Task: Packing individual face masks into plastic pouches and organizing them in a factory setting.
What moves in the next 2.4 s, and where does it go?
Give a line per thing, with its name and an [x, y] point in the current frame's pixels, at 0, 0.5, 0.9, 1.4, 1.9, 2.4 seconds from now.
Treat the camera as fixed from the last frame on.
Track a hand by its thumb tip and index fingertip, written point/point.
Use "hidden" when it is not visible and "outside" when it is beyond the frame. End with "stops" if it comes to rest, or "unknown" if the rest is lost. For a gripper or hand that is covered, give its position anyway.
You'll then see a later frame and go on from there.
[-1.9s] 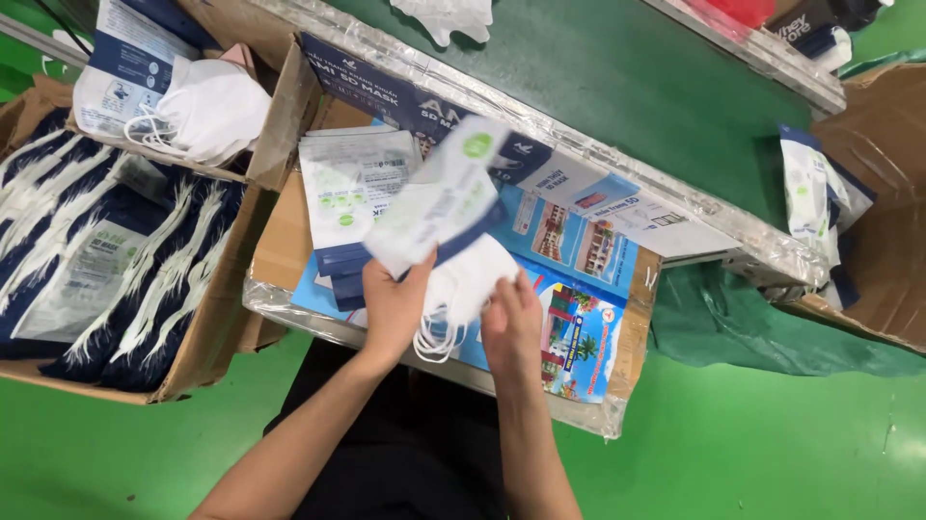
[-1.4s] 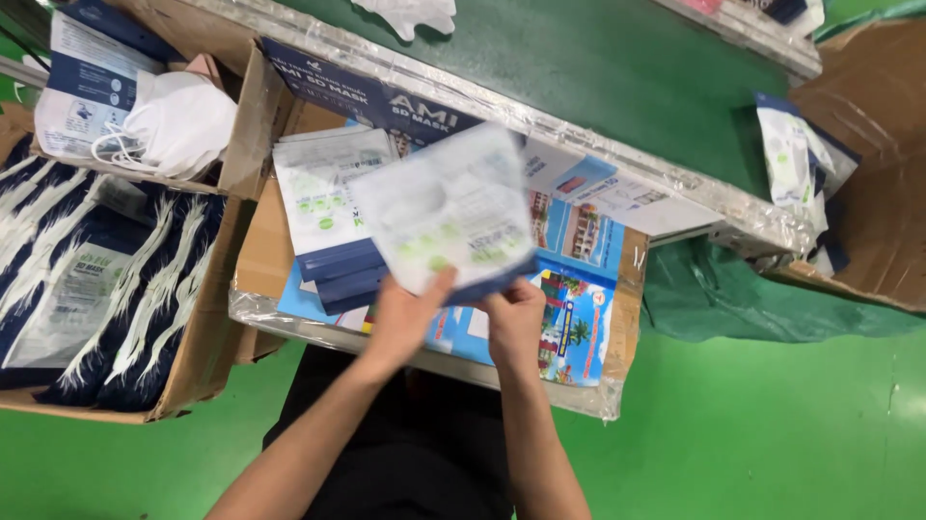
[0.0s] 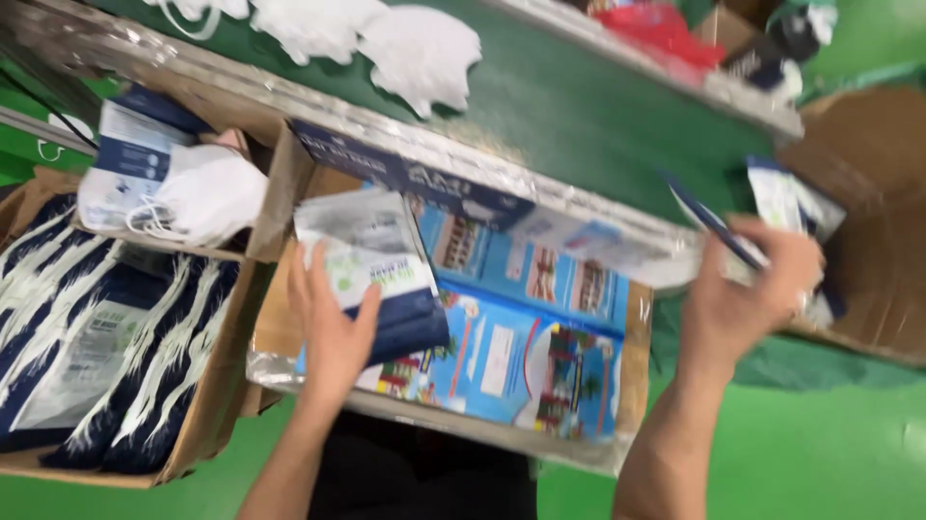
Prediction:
white and navy mask pouch: [719, 234] [719, 257] stops
white and navy mask pouch: [369, 260] [369, 260] [369, 260] [369, 260] [359, 270] [360, 279]
stack of white face masks: [420, 58] [420, 118] [506, 226] [528, 345] [524, 351] [418, 339]
left hand: [373, 289]/[321, 242] [389, 314]/[356, 265] [500, 285]/[493, 229] [514, 362]/[525, 295] [377, 330]/[378, 310] [394, 317]/[393, 309]
right hand: [710, 231]/[730, 236] [428, 126]/[463, 84] [514, 271]/[529, 209] [513, 371]/[547, 305] [531, 328]/[530, 312] [445, 309]/[444, 286]

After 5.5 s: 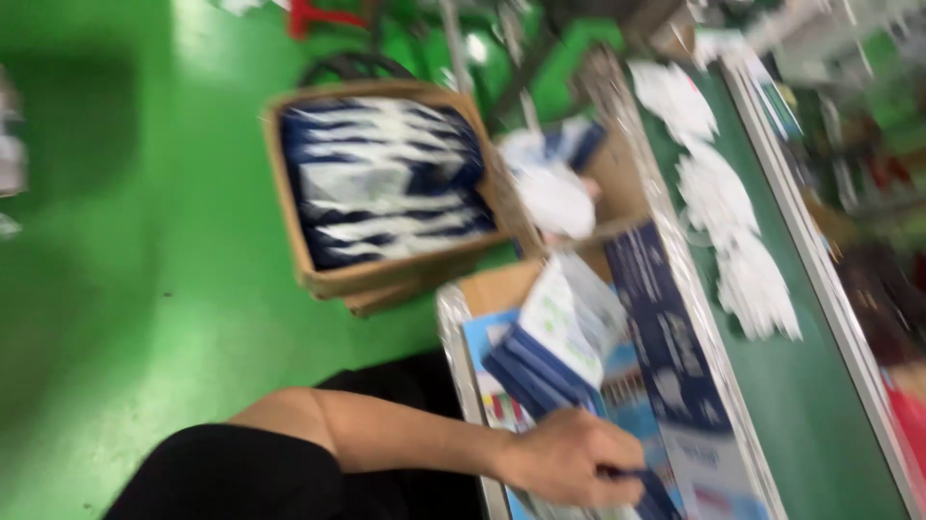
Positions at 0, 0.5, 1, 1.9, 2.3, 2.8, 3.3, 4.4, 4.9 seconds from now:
white and navy mask pouch: [608, 498] outside outside stops
white and navy mask pouch: [564, 325] [564, 325] [564, 325] [564, 325] [583, 339] [578, 363] [662, 435] [639, 395] outside
stack of white face masks: [755, 286] [755, 286] [726, 320] outside outside [589, 454] [635, 498] hidden hidden
left hand: [634, 489]/[620, 473] [544, 324]/[533, 260] [596, 392]/[610, 332] outside/[682, 502] [611, 444]/[637, 431] [584, 419]/[594, 415] [635, 459]/[647, 436] [619, 435]/[623, 427] [655, 490]/[679, 488]

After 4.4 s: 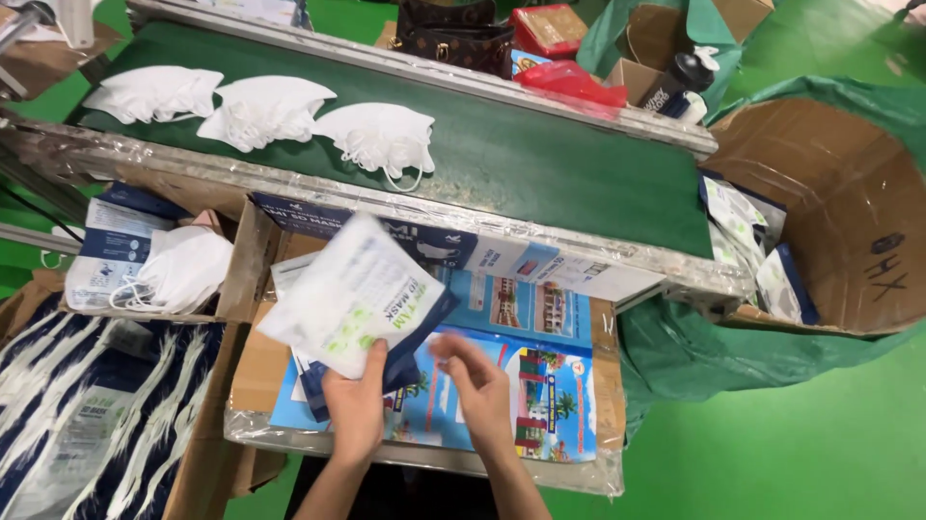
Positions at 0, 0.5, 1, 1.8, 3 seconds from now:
white and navy mask pouch: [362, 300] [436, 373] [474, 349] [902, 257] [902, 257]
stack of white face masks: [379, 137] [379, 137] [379, 137] [388, 146] [484, 394]
left hand: [380, 341]/[386, 326] [391, 372]/[395, 355] [442, 355]/[436, 355] [410, 321]/[398, 280] [483, 403]/[481, 335]
right hand: [446, 362]/[433, 349] [448, 374]/[450, 355] [512, 352]/[517, 344] [409, 149]/[419, 141] [484, 416]/[503, 361]

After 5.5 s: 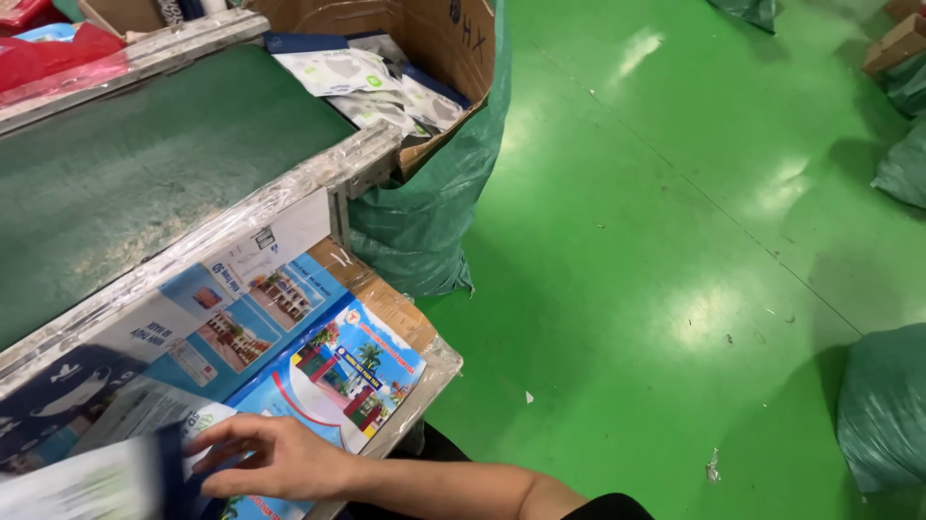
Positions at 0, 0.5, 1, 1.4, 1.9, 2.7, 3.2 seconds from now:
white and navy mask pouch: [101, 484] [248, 511] [280, 492] [443, 193] [362, 109] [362, 109] hidden
white and navy mask pouch: [145, 416] [145, 416] [145, 416] [145, 416] [212, 418] [212, 430] [212, 430]
stack of white face masks: outside outside outside outside [34, 300] [338, 371] [351, 389]
right hand: [219, 483]/[201, 475] [251, 491]/[241, 479] [274, 480]/[277, 476] [395, 220]/[401, 217] [56, 289]/[60, 235] [372, 379]/[361, 304] [377, 402]/[362, 329]

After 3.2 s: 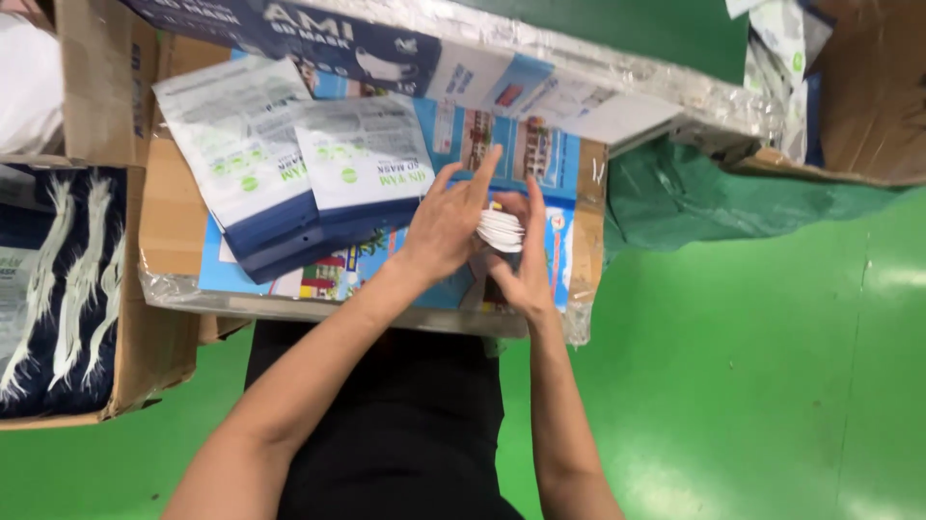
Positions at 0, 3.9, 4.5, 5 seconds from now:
white and navy mask pouch: [365, 163] [433, 305] [486, 246] [655, 37]
left hand: [485, 235]/[501, 153] [350, 269]/[349, 269] [407, 237]/[378, 209] [271, 200]/[170, 151]
right hand: [487, 251]/[530, 180] [480, 251]/[480, 238] [562, 234]/[571, 234] outside

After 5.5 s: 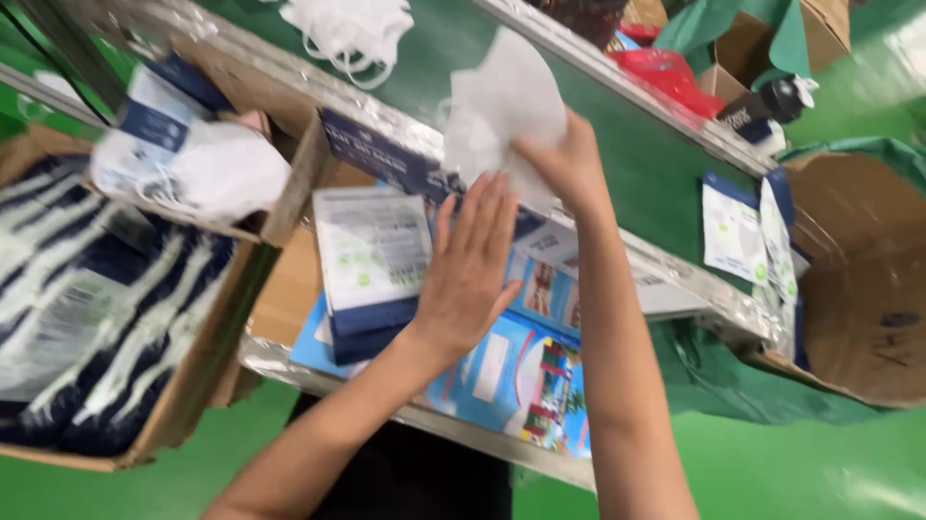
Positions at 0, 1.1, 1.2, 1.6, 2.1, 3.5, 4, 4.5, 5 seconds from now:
white and navy mask pouch: [373, 257] [373, 257] [373, 257] [393, 259] [409, 271] [461, 275] [486, 377] [516, 381] [751, 277]
stack of white face masks: [503, 116] [551, 378] [558, 376] [545, 372] [437, 357] hidden hidden hidden hidden
left hand: [517, 275]/[507, 194] [513, 375]/[547, 309] [520, 365]/[550, 309] [403, 323]/[407, 311] [417, 321]/[418, 310] [465, 338]/[463, 333] [473, 354]/[491, 336] [501, 367]/[494, 363] [441, 334]/[440, 297]
right hand: [515, 149]/[522, 124] [519, 397]/[571, 332] [540, 388]/[564, 335] [571, 362]/[568, 346] [457, 325]/[458, 314] [499, 361]/[500, 336] [522, 365]/[524, 349] [551, 358]/[557, 359] [605, 139]/[614, 127]

